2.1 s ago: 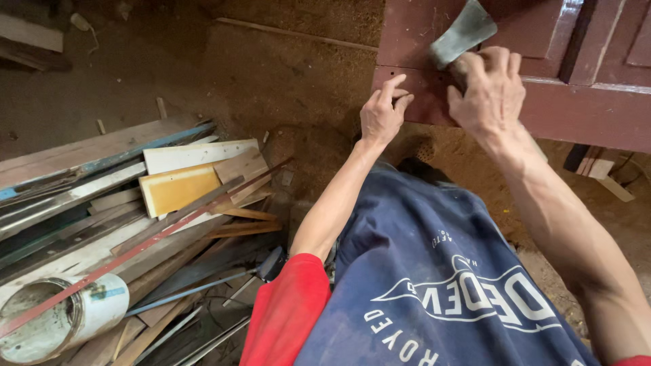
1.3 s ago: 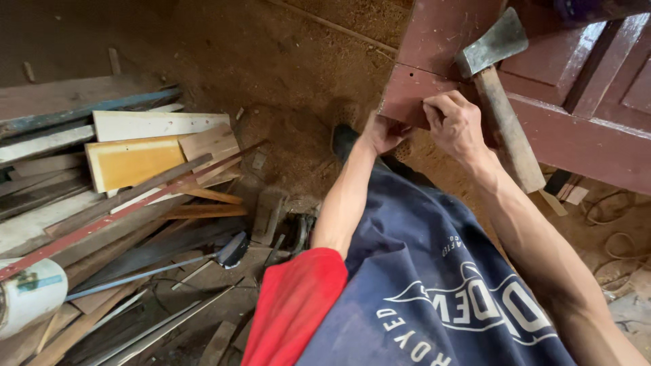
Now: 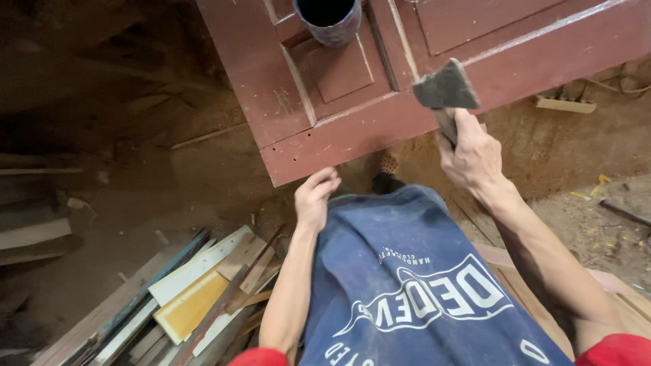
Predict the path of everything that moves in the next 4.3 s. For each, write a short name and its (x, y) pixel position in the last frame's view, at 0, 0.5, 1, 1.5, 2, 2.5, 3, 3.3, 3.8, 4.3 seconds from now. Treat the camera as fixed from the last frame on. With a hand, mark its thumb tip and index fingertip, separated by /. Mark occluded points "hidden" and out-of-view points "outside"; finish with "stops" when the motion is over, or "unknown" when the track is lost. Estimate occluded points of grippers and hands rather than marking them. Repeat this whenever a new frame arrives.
hatchet with wooden handle: (448, 116) (451, 117) (463, 111) (438, 111) (448, 115) (441, 111) (464, 97) (462, 97) (447, 103) (447, 67)
thin metal nail: hidden (399, 81) (409, 85) (411, 87) (413, 89) (412, 91) (412, 94) (414, 84) (413, 87) (407, 91)
left hand: (329, 182)/(331, 171) (404, 86)/(399, 82) (409, 88)/(406, 84) (406, 95)/(407, 87) (406, 93)/(410, 86) (410, 88)/(410, 86) (415, 90)/(411, 89) (413, 86)/(408, 87) (414, 86)/(410, 84) (409, 95)/(409, 88)
right hand: (439, 134)/(450, 113) (445, 140)/(460, 108) (453, 134)/(474, 100) (441, 134)/(447, 104) (436, 125)/(448, 114) (435, 127)/(451, 87) (463, 118)/(472, 93) (463, 120)/(468, 98) (455, 124)/(460, 99) (415, 96)/(415, 87)

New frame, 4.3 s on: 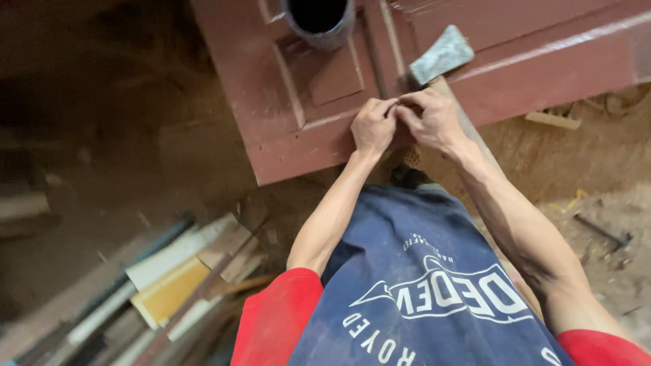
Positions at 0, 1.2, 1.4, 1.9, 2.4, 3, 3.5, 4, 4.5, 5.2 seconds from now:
hatchet with wooden handle: (439, 85) (439, 85) (439, 85) (439, 85) (439, 85) (439, 85) (439, 85) (439, 85) (443, 118) outside
left hand: (398, 106)/(398, 99) (374, 113)/(379, 104) (380, 136)/(388, 127) (375, 198)/(371, 198) (368, 196)/(380, 185) (388, 177)/(389, 172) (377, 185)/(377, 184) (400, 218)/(394, 209) (420, 190)/(417, 178) outside
right hand: (402, 109)/(404, 100) (406, 96)/(403, 92) (406, 95)/(403, 93) (391, 195)/(391, 193) (398, 166)/(401, 166) (396, 128)/(399, 127) (376, 169)/(378, 166) (445, 183)/(446, 169) (481, 170)/(486, 160) outside

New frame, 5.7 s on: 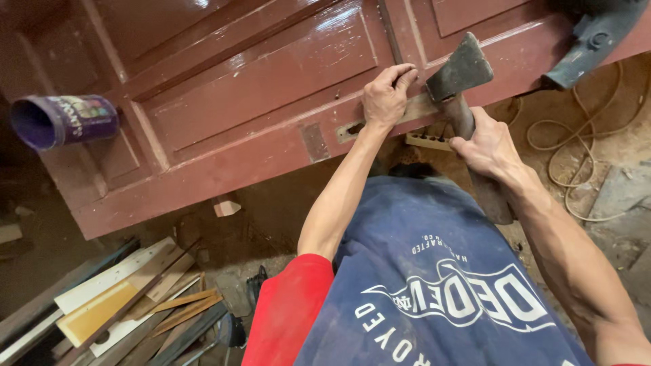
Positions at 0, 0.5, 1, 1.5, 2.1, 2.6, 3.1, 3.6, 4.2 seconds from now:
hatchet with wooden handle: (457, 107) (473, 96) (469, 99) (454, 89) (461, 78) (461, 75) (460, 69) (453, 32) (453, 32)
left hand: (414, 72)/(411, 66) (419, 73)/(415, 68) (415, 75)/(418, 71) (414, 81)/(418, 73) (418, 74)/(415, 71) (425, 67)/(421, 65) (420, 72)/(417, 71) (419, 76)/(416, 72) (407, 86)/(399, 76)
right hand: (453, 142)/(464, 115) (463, 113)/(475, 77) (466, 109)/(472, 78) (469, 112)/(471, 89) (477, 101)/(479, 78) (481, 98)/(482, 78) (475, 91)/(478, 72) (427, 72)/(425, 60) (421, 67)/(424, 62)

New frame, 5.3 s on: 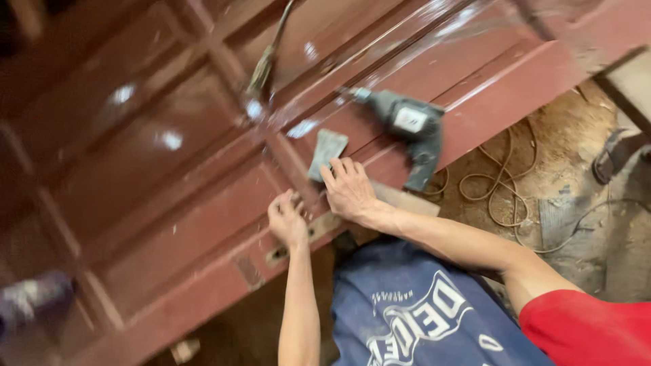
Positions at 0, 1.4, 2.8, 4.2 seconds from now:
hatchet with wooden handle: (331, 171) outside (619, 30) (610, 34)
left hand: (284, 199)/(286, 197) (535, 77)/(528, 71) (572, 29)/(572, 24) (560, 41)/(564, 34)
right hand: (332, 195)/(324, 178) outside (646, 36)/(637, 9) (628, 34)/(627, 15)

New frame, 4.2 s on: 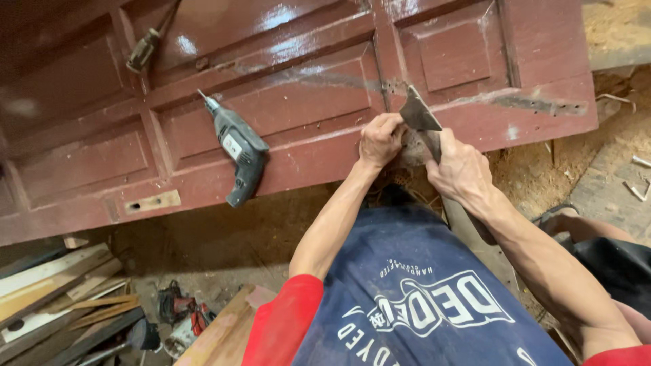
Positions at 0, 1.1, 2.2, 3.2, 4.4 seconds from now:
hatchet with wooden handle: (431, 139) (447, 130) (582, 143) (577, 129) (604, 121)
thin metal nail: hidden (391, 113) (471, 98) hidden hidden
left hand: (402, 123)/(402, 119) (389, 109)/(385, 108) (472, 97)/(463, 97) (504, 176)/(493, 172) (534, 128)/(540, 120)
right hand: (428, 150)/(437, 131) (443, 151)/(455, 135) (591, 152)/(595, 134) (579, 155)/(593, 128) (623, 127)/(610, 110)

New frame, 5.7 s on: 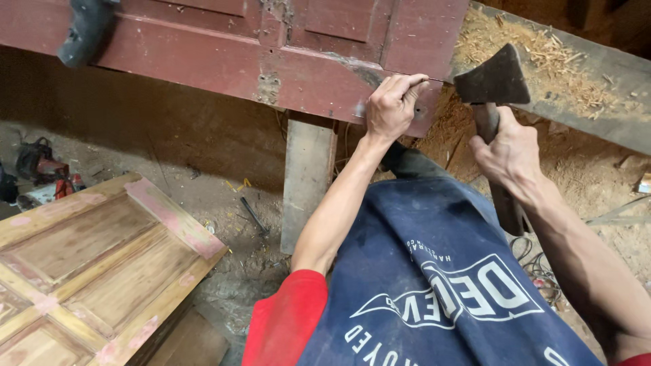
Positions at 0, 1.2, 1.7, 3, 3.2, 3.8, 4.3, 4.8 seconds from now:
hatchet with wooden handle: (486, 115) (459, 106) (454, 111) (465, 103) (468, 105) (429, 98) (442, 108) (460, 121)
thin metal nail: (429, 79) hidden hidden hidden hidden (357, 80) (356, 71) (351, 78)
left hand: (426, 84)/(423, 77) (420, 89)/(422, 79) (421, 95)/(428, 84) (431, 102)/(438, 100) (413, 100)/(412, 102) (351, 75)/(346, 78) (354, 72)/(348, 71) (348, 75)/(342, 71)
right hand: (475, 139)/(490, 116) (461, 129)/(469, 107) (461, 137)/(471, 120) (466, 123)/(477, 99) (465, 123)/(477, 97) (433, 118)/(443, 97) (439, 129)/(451, 103) (445, 133)/(458, 107)

